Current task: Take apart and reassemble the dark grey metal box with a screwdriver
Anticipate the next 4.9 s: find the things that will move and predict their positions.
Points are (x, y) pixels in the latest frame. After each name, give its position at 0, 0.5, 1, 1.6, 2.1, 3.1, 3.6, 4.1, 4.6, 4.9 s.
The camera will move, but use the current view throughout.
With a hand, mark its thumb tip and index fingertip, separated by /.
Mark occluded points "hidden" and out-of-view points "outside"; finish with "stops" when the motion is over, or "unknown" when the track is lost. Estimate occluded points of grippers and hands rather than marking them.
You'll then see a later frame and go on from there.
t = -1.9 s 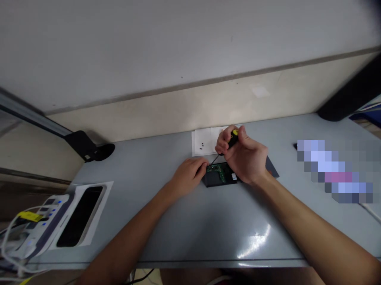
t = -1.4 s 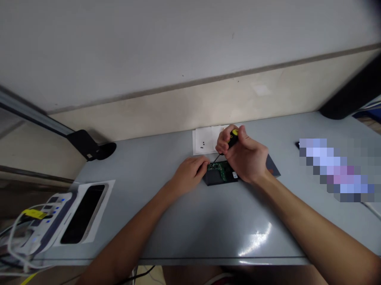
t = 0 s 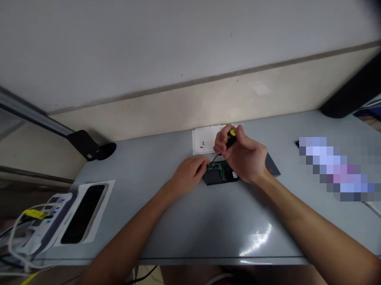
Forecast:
black and yellow screwdriver: (227, 143) (227, 144) (227, 143) (229, 142) (230, 143) (229, 144) (228, 144) (229, 144) (237, 138) (236, 141)
right hand: (239, 115)/(229, 143) (240, 114)/(230, 143) (239, 114)/(229, 143) (240, 115)/(229, 142) (240, 114)/(230, 142) (243, 113)/(230, 142) (240, 115)/(228, 143) (241, 115)/(230, 143) (260, 102)/(244, 136) (239, 110)/(235, 144)

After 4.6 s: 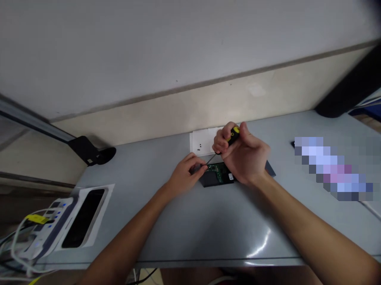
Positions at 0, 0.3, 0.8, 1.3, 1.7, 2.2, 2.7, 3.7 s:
black and yellow screwdriver: (229, 141) (227, 144) (220, 150) (235, 139) (236, 138) (253, 129) (268, 123) hidden
tiny black screw: hidden hidden hidden (215, 174) (215, 173) hidden hidden (224, 145)
left hand: (205, 166)/(206, 169) (206, 166)/(206, 169) (207, 168)/(209, 170) (214, 175)/(213, 175) (214, 174)/(212, 175) (212, 159)/(210, 161) (220, 147)/(218, 148) (221, 178)/(222, 160)
right hand: (248, 107)/(235, 139) (229, 114)/(226, 147) (216, 126)/(217, 155) (243, 106)/(238, 141) (245, 109)/(240, 141) (273, 95)/(253, 123) (293, 93)/(269, 116) (253, 116)/(250, 130)

